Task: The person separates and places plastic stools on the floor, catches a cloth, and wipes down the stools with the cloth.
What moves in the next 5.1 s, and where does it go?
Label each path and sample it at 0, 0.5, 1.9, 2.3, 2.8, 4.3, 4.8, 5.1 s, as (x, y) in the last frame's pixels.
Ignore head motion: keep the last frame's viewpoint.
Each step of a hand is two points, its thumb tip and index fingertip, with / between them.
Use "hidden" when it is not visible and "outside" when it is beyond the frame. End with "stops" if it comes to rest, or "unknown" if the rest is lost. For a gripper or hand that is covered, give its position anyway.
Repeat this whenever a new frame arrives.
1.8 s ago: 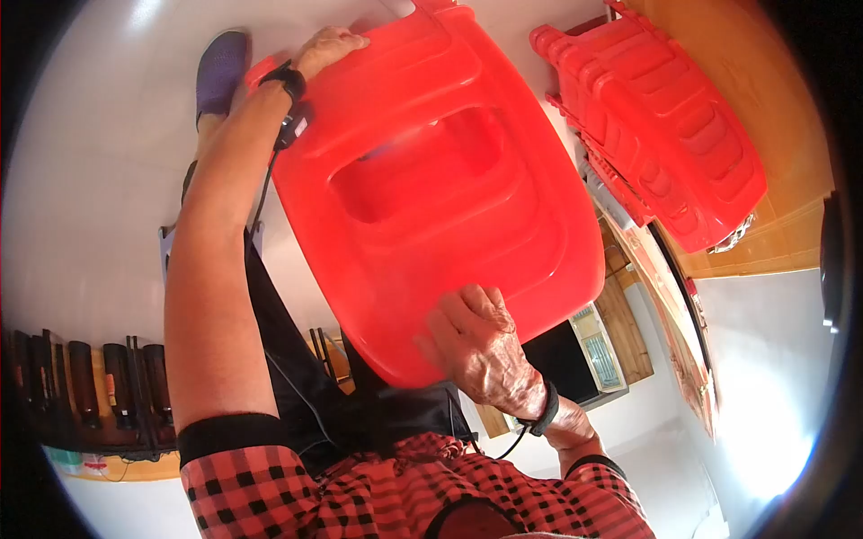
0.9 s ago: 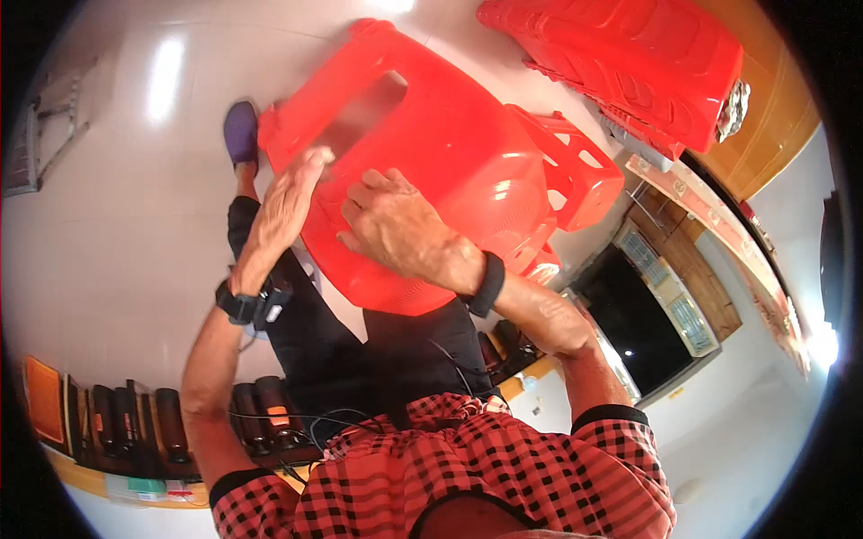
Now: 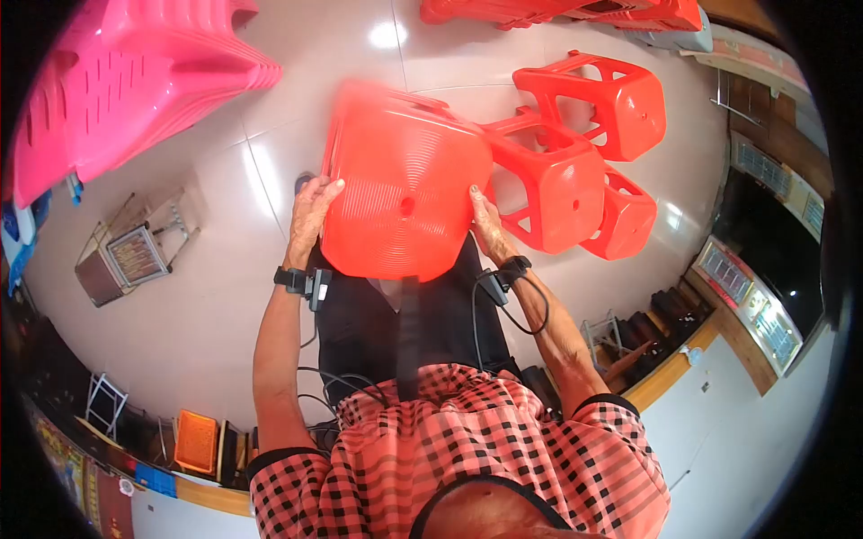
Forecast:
red plastic stool: (405, 186) (391, 175) (505, 212) (551, 218) (592, 311) (557, 277) (560, 257) (560, 257)
left hand: (338, 184)/(332, 182) (318, 169)/(323, 164) (519, 303)/(507, 220) (652, 391)/(657, 244) (609, 413)/(669, 373) (565, 283)/(579, 261) (448, 294)/(449, 280) (282, 270)/(272, 264)
right hand: (473, 189)/(462, 191) (469, 162)/(465, 173) (616, 339)/(601, 288) (619, 351)/(599, 309) (567, 398)/(568, 359) (579, 298)/(571, 301) (518, 283)/(507, 283) (403, 179)/(395, 179)

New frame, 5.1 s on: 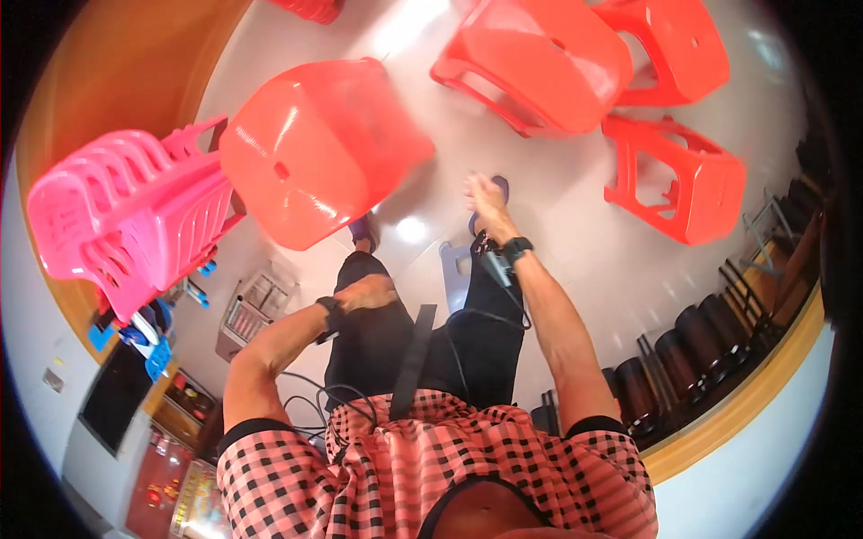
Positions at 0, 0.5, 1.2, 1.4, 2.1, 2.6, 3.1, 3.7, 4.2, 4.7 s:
red plastic stool: (321, 151) (292, 162) (277, 176) (290, 172) (318, 171) (327, 167) (315, 170) (291, 180) (274, 179) (292, 174)
left hand: (393, 297)/(386, 293) (235, 196)/(256, 189) (213, 211)/(235, 199) (220, 196)/(241, 187) (241, 190)/(265, 188) (252, 205)/(267, 205) (292, 252)/(331, 234) (260, 259)/(277, 242) (239, 241)/(258, 233) (255, 237)/(280, 226)
right hand: (467, 177)/(464, 178) (320, 124)/(343, 119) (310, 135)/(327, 139) (326, 132)/(341, 139) (353, 146)/(372, 149) (346, 161)/(369, 140) (262, 102)/(299, 84) (237, 106)/(271, 90) (237, 107)/(268, 102) (253, 111)/(283, 103)

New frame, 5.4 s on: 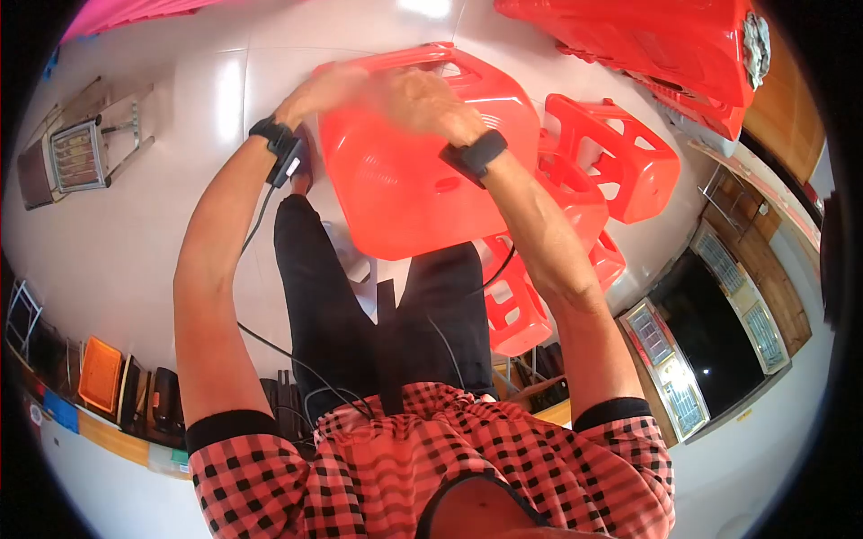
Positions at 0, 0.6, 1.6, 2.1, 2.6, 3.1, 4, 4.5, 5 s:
red plastic stool: (425, 155) (436, 174) (452, 196) (439, 192) (431, 188) (431, 200) (444, 234) (437, 224) (442, 206)
left hand: (362, 79)/(363, 78) (407, 140)/(405, 137) (426, 194)/(420, 195) (364, 178)/(361, 172) (392, 232)/(376, 196) (396, 220)/(398, 183) (439, 203)/(420, 176) (462, 231)/(446, 218) (468, 242)/(442, 202)
right hand: (374, 103)/(393, 101) (388, 182)/(398, 165) (406, 231)/(415, 226) (394, 231)/(401, 226) (402, 219)/(409, 212) (500, 259)/(507, 249) (487, 274)/(473, 270) (470, 277)/(455, 268) (450, 257)/(447, 248)

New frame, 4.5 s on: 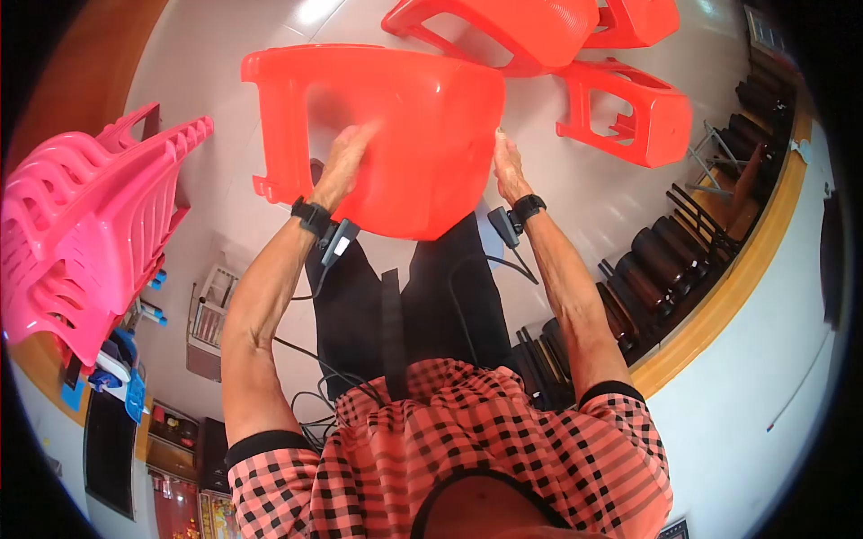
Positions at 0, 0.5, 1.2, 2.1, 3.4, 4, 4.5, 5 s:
red plastic stool: (384, 135) (361, 123) (348, 116) (312, 135) (336, 132) (330, 122) (332, 130) (320, 123)
left hand: (374, 124)/(375, 125) (410, 118)/(374, 115) (415, 123)/(396, 120) (249, 190)/(233, 183) (267, 196)/(266, 199) (252, 61)/(264, 53) (280, 108)/(286, 100) (248, 170)/(254, 153)
right hand: (494, 130)/(485, 136) (430, 141)/(444, 132) (442, 133)/(444, 139) (282, 196)/(276, 189) (285, 203)/(285, 201) (297, 52)/(305, 43) (299, 119)/(296, 87) (281, 176)/(274, 159)

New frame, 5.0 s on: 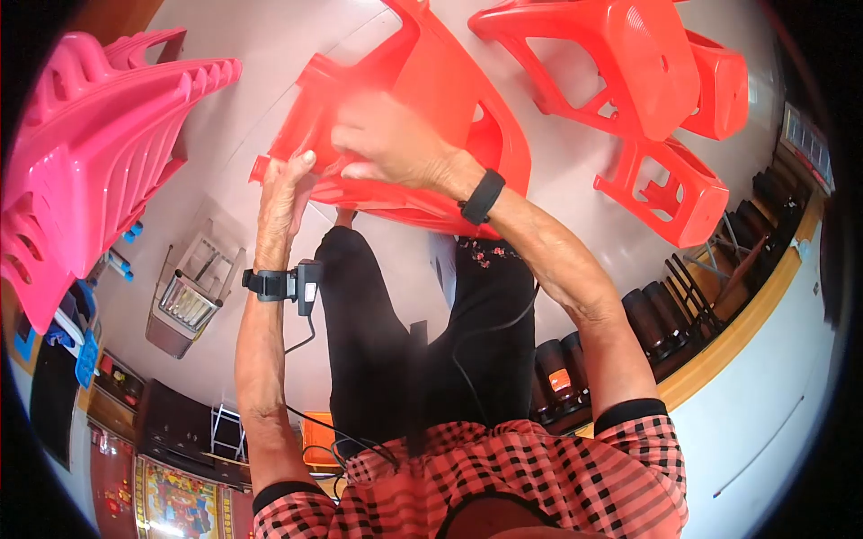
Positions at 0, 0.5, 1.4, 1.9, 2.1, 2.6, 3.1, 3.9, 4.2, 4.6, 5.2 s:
red plastic stool: (425, 119) (421, 130) (417, 149) (440, 168) (441, 175) (453, 165) (400, 153) (412, 155) (439, 147) (418, 143) (390, 99)
left hand: (307, 147)/(312, 124) (287, 104)/(259, 103) (385, 20)/(350, 13) (423, 24)/(389, 3) (413, 19)/(381, 4) (378, 26)/(391, 12) (268, 86)/(259, 76) (436, 16)/(431, 27) (423, 45)/(411, 46) outside/(377, 0) outside
right hand: (350, 170)/(348, 144) (295, 158)/(292, 142) (340, 78)/(350, 69) (392, 77)/(405, 73) (392, 73)/(404, 70) (402, 89)/(409, 80) (449, 67)/(465, 47) (436, 78)/(457, 62) (435, 118)/(475, 81) (407, 64)/(420, 42) outside

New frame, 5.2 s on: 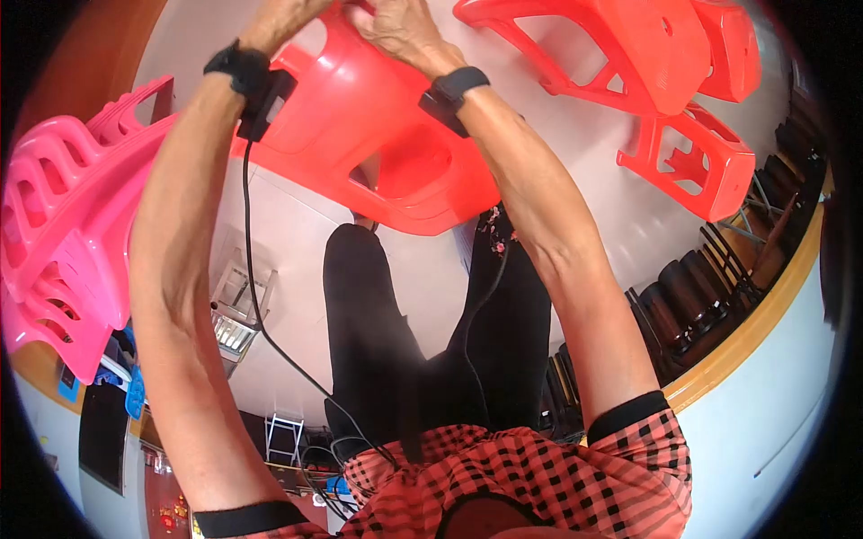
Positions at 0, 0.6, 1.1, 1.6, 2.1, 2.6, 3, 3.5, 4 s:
red plastic stool: (371, 135) (374, 126) (352, 145) (396, 131) (399, 158) (405, 161) (457, 169) (570, 205) (628, 224)
red plastic stool: hidden hidden (235, 133) (258, 137) (236, 134) (222, 135) (247, 125) (306, 116) (315, 116)
left hand: outside outside (220, 20)/(209, 21) (183, 45)/(163, 38) (334, 217)/(331, 192) (315, 245)/(306, 226) (307, 230)/(302, 187) (317, 230)/(309, 191) (339, 238)/(328, 204)
right hand: (361, 2)/outside (316, 9)/outside (295, 61)/(303, 54) (352, 46)/(357, 27) (452, 240)/(455, 222) (476, 248)/(477, 244) (522, 249)/(525, 250) (596, 305)/(615, 291) (648, 315)/(668, 303)

